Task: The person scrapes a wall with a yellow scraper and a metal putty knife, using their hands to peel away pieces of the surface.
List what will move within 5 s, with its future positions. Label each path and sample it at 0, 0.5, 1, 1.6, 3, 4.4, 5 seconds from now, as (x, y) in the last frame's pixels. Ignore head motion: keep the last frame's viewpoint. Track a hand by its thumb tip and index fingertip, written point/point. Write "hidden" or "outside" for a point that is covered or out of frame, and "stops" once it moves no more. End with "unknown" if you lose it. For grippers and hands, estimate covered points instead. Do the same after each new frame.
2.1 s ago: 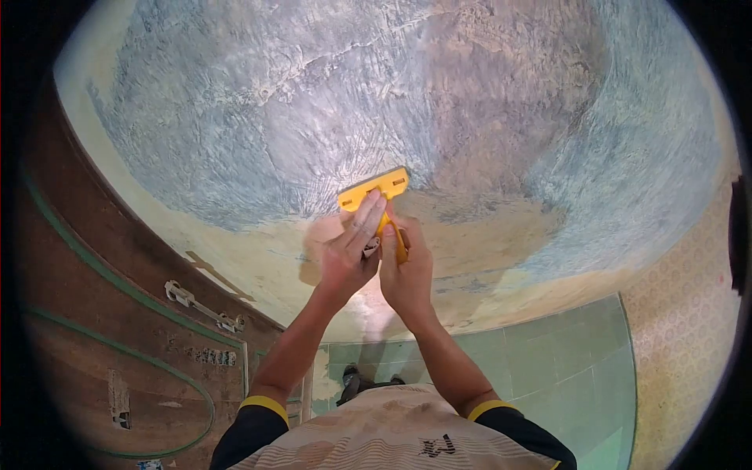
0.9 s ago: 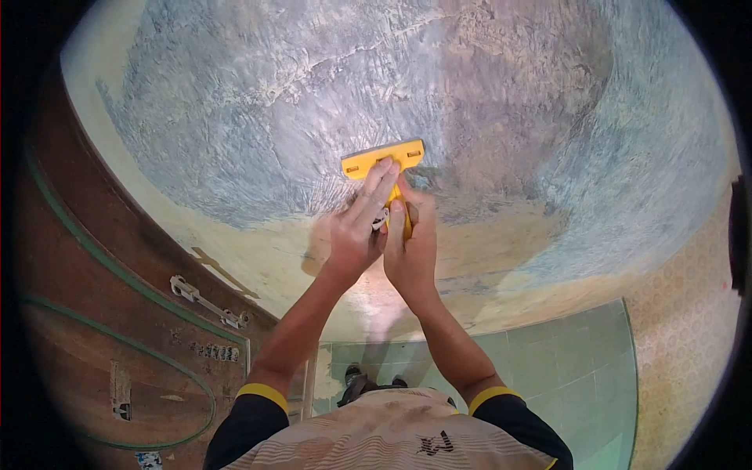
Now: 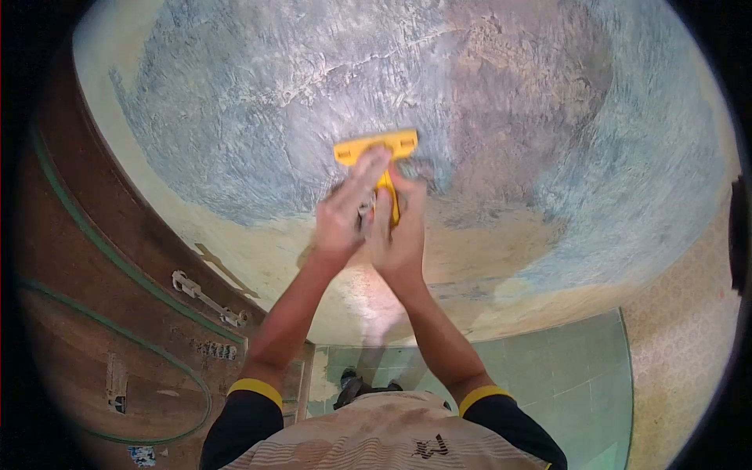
yellow scraper: (382, 167) (373, 143) (398, 284) (401, 318) (390, 307) (415, 212) (412, 209)
folded piece of sandpaper: (365, 211) (357, 181) (385, 313) (389, 343) (375, 338) (411, 248) (403, 240)
left hand: (381, 192)/(387, 154) (373, 170)/(378, 128) (390, 304)/(400, 277) (393, 341)/(401, 313) (382, 334)/(387, 299) (419, 231)/(419, 198) (410, 224)/(417, 190)
right hand: (387, 195)/(395, 174) (375, 173)/(379, 152) (397, 299)/(403, 283) (400, 330)/(409, 314) (388, 324)/(397, 309) (420, 232)/(419, 223) (416, 227)/(413, 221)

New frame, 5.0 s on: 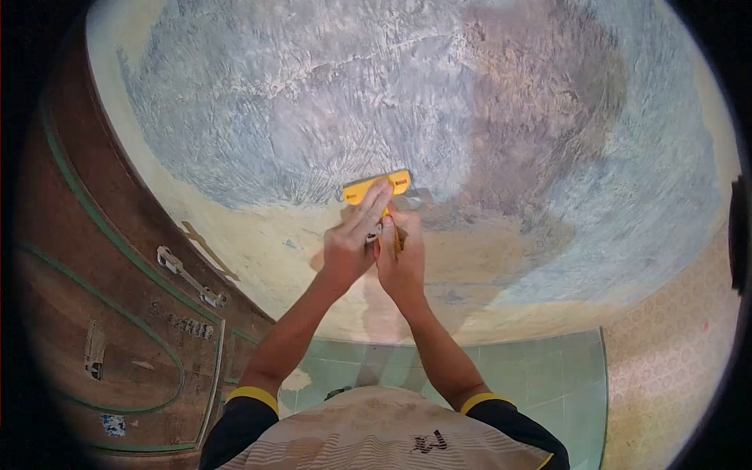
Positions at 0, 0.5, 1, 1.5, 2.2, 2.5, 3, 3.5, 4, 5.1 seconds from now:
yellow scraper: (384, 206) (386, 212) (373, 196) (369, 187) (361, 275) (366, 278) (375, 225) (371, 204) (366, 206) (375, 216)
folded piece of sandpaper: (372, 235) (375, 245) (361, 230) (357, 222) (351, 303) (351, 306) (363, 250) (361, 227) (358, 228) (368, 237)
left hand: (382, 220)/(389, 188) (379, 235)/(389, 199) (368, 218)/(376, 180) (363, 210)/(372, 169) (359, 295)/(366, 264) (361, 295)/(371, 268) (374, 237)/(390, 206) (371, 221)/(383, 186) (363, 213)/(376, 182) (371, 230)/(387, 194)
right hand: (387, 224)/(385, 218) (391, 229)/(390, 219) (378, 207)/(378, 199) (374, 203)/(375, 198) (364, 293)/(368, 276) (364, 297)/(374, 276) (371, 252)/(380, 227) (372, 223)/(375, 206) (368, 224)/(370, 211) (379, 233)/(379, 218)

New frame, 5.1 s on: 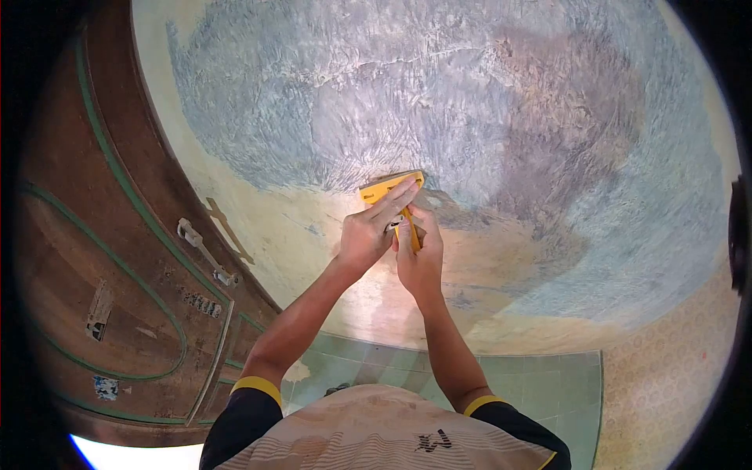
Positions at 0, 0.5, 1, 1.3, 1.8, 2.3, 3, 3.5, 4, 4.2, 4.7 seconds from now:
yellow scraper: (401, 206) (402, 206) (392, 233) (389, 243) (383, 244) (377, 242) (294, 393) hidden hidden hidden hidden
folded piece of sandpaper: (392, 224) (393, 221) (385, 246) (375, 261) (366, 262) (363, 261) (352, 256) (344, 251) (381, 213) (383, 196) (365, 197)
left hand: (395, 220)/(414, 186) (400, 216)/(415, 185) (392, 244)/(406, 212) (382, 261)/(391, 239) (376, 252)/(381, 238) (370, 256)/(375, 240) (299, 370)/(294, 366) (361, 245)/(361, 240) (390, 208)/(399, 168) (387, 193)/(391, 144) (388, 192)/(387, 163)
right hand: (403, 222)/(404, 209) (404, 219)/(404, 209) (393, 250)/(395, 234) (392, 260)/(396, 241) (382, 271)/(393, 242) (376, 264)/(388, 239) (368, 284)/(379, 278) (381, 245)/(386, 236) (404, 202)/(408, 184) (411, 195)/(431, 158) (407, 205)/(421, 169)

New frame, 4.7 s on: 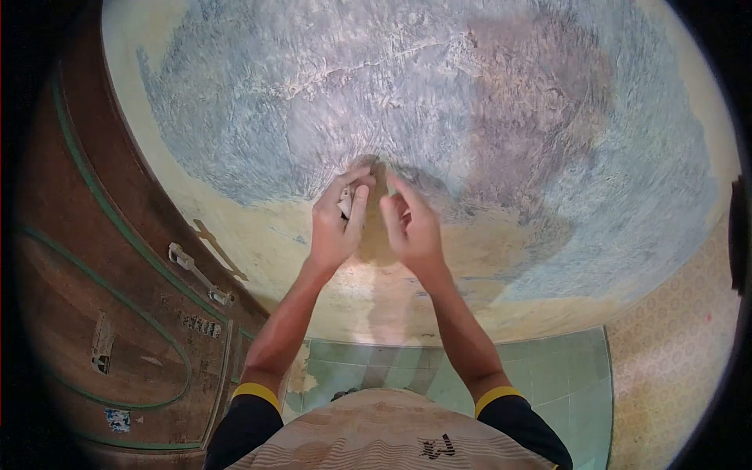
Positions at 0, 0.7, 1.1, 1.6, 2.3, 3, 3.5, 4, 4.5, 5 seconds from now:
metal putty knife with green and black handle: hidden hidden hidden hidden hidden (296, 280) (297, 214) (370, 225) (427, 242) (442, 232)
folded piece of sandpaper: (347, 202) (380, 171) (374, 159) (389, 157) (376, 163) (361, 175) (364, 166) (387, 247) (407, 246) (350, 238)
left hand: (368, 195)/(364, 167) (324, 225)/(347, 225) (334, 264)/(342, 277) (301, 399)/(298, 395) (284, 417)/(279, 413) (268, 295)/(280, 302) (293, 250)/(315, 244) (353, 255)/(371, 251) (415, 271)/(414, 255) (366, 261)/(357, 247)
right hand: (389, 206)/(398, 169) (393, 179)/(390, 175) (390, 164)/(393, 162) (395, 177)/(394, 169) (389, 174)/(390, 165) (372, 184)/(368, 179) (375, 180)/(370, 172) (374, 246)/(377, 248) (427, 265)/(443, 256) (429, 250)/(433, 248)

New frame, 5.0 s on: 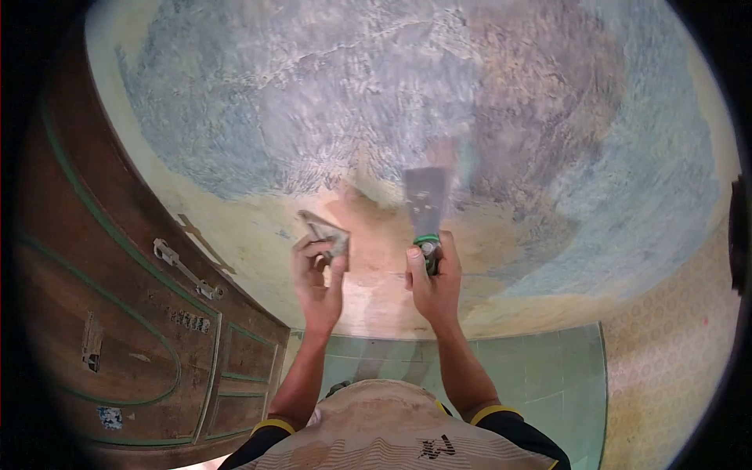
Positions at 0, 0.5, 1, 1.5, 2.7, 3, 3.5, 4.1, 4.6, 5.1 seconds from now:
metal putty knife with green and black handle: (427, 230) (394, 210) (393, 204) (391, 202) (393, 209) (395, 207) (391, 207) (392, 216) (397, 326) (457, 342)
folded piece of sandpaper: (327, 235) (347, 233) (376, 219) (373, 210) (375, 207) (378, 210) (374, 202) (373, 206) (365, 326) (364, 368)
left hand: (344, 260)/(335, 245) (367, 254)/(340, 210) (393, 234)/(387, 178) (389, 224)/(386, 176) (390, 219)/(386, 168) (388, 210)/(388, 165) (389, 204)/(389, 161) (390, 204)/(391, 164) (383, 325)/(378, 328) (363, 368)/(361, 374)
right hand: (411, 249)/(417, 246) (389, 230)/(387, 236) (388, 233)/(387, 235) (383, 224)/(381, 238) (390, 236)/(409, 202) (392, 235)/(413, 200) (386, 235)/(408, 201) (385, 243)/(406, 211) (396, 330)/(402, 324) (455, 353)/(437, 351)

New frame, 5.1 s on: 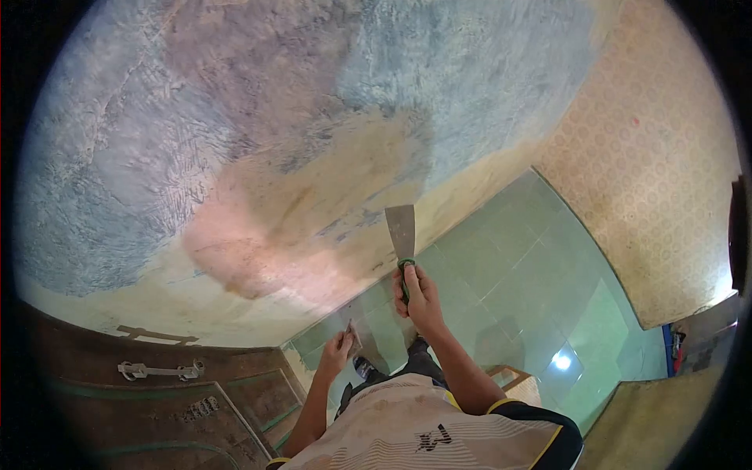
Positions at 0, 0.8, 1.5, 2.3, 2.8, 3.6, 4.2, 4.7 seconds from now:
metal putty knife with green and black handle: (405, 256) (519, 188) (514, 189) (470, 184) (529, 118) (538, 132) (550, 146) (575, 142)
folded piece of sandpaper: (351, 335) (432, 272) (475, 191) (449, 174) (520, 98) (530, 142) (538, 154) (567, 156)
left hand: (350, 335)/(353, 342) (431, 269)/(432, 279) (474, 182)/(481, 188) (443, 162)/(447, 172) (523, 92)/(523, 103) (536, 138)/(533, 147) (539, 149)/(535, 153) (563, 154)/(558, 152)
right hand: (410, 267)/(394, 276) (518, 203)/(517, 195) (518, 199)/(515, 200) (479, 192)/(474, 191) (538, 128)/(532, 129) (539, 147)/(540, 145) (546, 155)/(549, 160) (576, 155)/(578, 156)

